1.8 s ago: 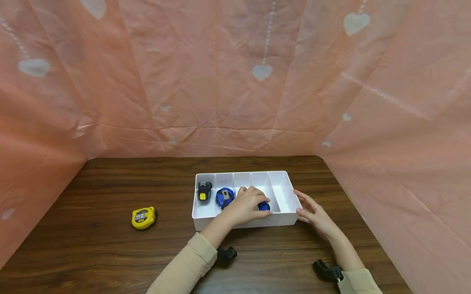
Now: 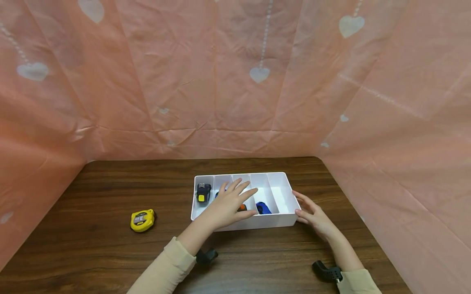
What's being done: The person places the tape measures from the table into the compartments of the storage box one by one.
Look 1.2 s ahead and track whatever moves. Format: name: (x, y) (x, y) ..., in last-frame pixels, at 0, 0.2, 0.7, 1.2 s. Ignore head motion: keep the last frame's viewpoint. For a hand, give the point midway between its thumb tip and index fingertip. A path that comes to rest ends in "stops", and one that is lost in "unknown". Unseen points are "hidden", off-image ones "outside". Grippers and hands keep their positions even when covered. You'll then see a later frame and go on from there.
left hand: (261, 201) (257, 200) (245, 199) (233, 200)

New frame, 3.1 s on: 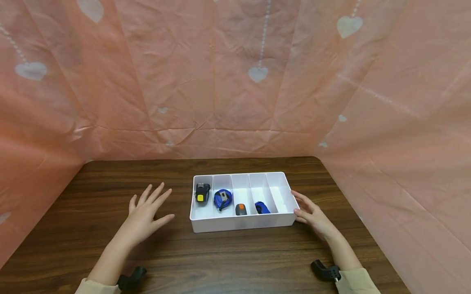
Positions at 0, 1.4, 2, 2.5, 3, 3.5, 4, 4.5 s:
yellow tape measure: (141, 218) (141, 218) (143, 219) (143, 219) (142, 218) (142, 213) (144, 208) (150, 204)
left hand: (178, 202) (154, 208) (153, 218) (153, 218) (153, 217) (154, 212) (156, 208) (163, 203)

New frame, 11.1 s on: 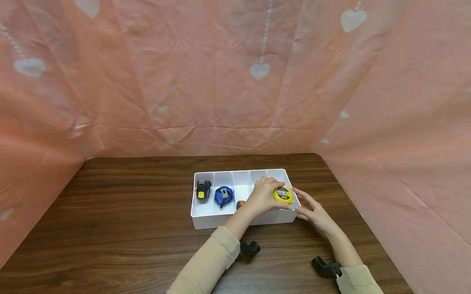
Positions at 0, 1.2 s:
left hand: (294, 196) (293, 208)

